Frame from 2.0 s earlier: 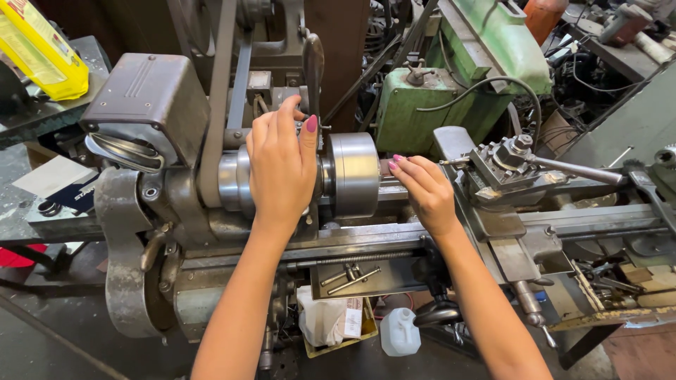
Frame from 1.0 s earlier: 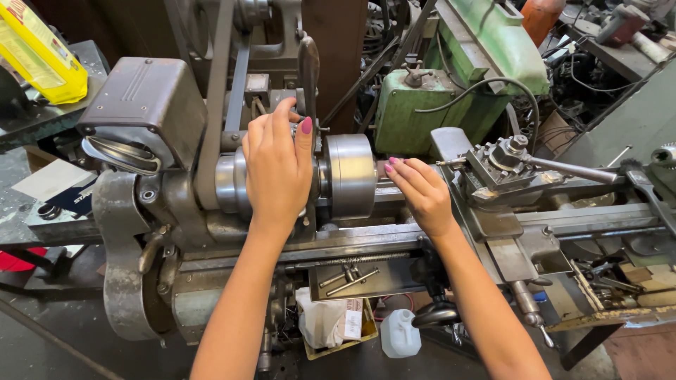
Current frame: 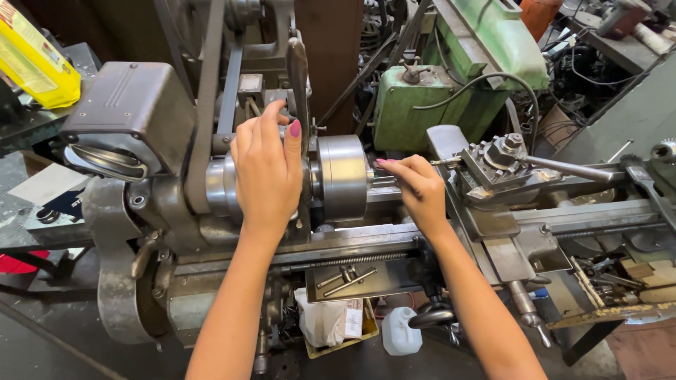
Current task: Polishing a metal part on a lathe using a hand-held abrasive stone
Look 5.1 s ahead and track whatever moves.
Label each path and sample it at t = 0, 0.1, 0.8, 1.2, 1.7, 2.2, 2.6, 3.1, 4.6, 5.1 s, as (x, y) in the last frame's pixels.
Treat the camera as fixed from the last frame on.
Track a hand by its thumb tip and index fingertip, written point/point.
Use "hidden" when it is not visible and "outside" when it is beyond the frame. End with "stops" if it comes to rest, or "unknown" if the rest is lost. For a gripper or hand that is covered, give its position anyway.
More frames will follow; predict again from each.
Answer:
small brown abrasive piece: (378, 166) (378, 165) (376, 165) (375, 166) (376, 167) (377, 170) (397, 155) (382, 165) (378, 173) (379, 172)
right hand: (396, 169)/(380, 166) (394, 169)/(377, 168) (393, 168)/(376, 167) (394, 167)/(377, 167) (394, 169)/(377, 168) (396, 171)/(379, 170) (410, 159)/(404, 149) (388, 169)/(386, 159) (382, 174)/(376, 169) (382, 174)/(376, 169)

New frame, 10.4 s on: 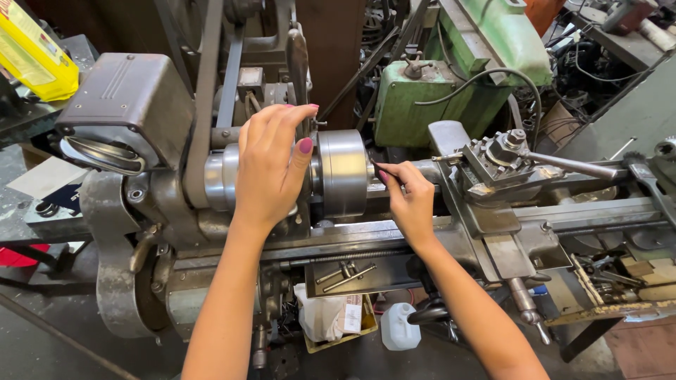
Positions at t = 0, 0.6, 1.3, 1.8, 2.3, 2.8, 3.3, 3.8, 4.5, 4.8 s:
small brown abrasive piece: (377, 168) (414, 161) (430, 221) (427, 209) (433, 214) (437, 233) (438, 237) (395, 170) (382, 170) (382, 172)
left hand: (309, 141)/(315, 111) (335, 150)/(327, 114) (407, 242)/(417, 226) (429, 226)/(423, 195) (431, 221)/(434, 206) (438, 235)/(445, 233) (436, 239)/(445, 235) (342, 176)/(331, 123) (304, 134)/(293, 94) (307, 135)/(296, 94)
right hand: (383, 170)/(376, 166) (422, 167)/(423, 155) (426, 231)/(430, 224) (435, 213)/(437, 203) (432, 215)/(431, 215) (441, 233)/(442, 224) (439, 235)/(441, 236) (404, 175)/(400, 171) (389, 177)/(388, 174) (390, 179)/(386, 178)

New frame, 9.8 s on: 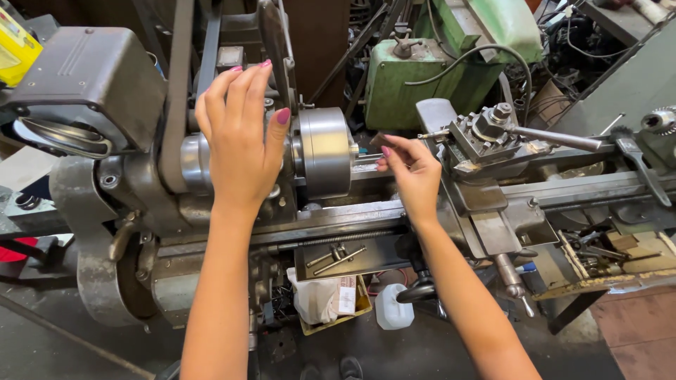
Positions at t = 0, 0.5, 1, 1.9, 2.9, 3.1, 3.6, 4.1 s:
small brown abrasive piece: (377, 141) (364, 153) stops
right hand: (386, 149)/(385, 137) (370, 162)/(368, 159) stops

